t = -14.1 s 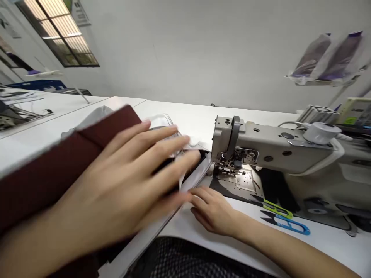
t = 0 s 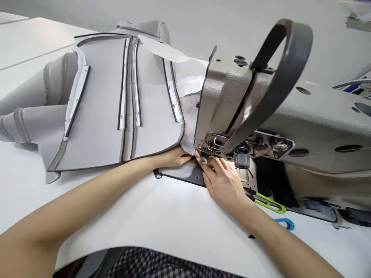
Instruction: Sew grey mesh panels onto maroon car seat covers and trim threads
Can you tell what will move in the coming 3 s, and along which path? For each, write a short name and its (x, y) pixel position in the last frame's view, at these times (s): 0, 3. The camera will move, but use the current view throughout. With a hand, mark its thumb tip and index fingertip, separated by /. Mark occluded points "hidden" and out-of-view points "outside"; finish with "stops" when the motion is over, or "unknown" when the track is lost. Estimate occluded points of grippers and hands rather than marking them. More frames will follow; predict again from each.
blue thread snips: (278, 225) (264, 226)

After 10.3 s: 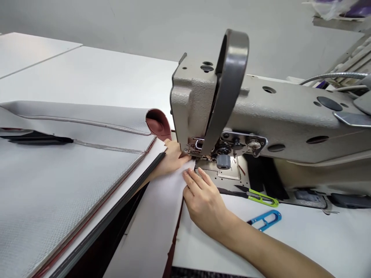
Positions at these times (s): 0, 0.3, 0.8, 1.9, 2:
maroon car seat cover with grey backing: (81, 181) (73, 186) (81, 194) (111, 175) (111, 174)
long grey fabric panel with black edge strip: (151, 228) (148, 238) (128, 264) (150, 238) (151, 237)
left hand: (191, 153)/(190, 153) (193, 164)/(191, 158) (175, 188)/(187, 183) (187, 174)/(191, 170) (187, 174)/(191, 170)
right hand: (190, 190)/(185, 190) (179, 212)/(179, 214) (168, 254)/(162, 236) (259, 167)/(257, 160) (261, 168)/(260, 158)

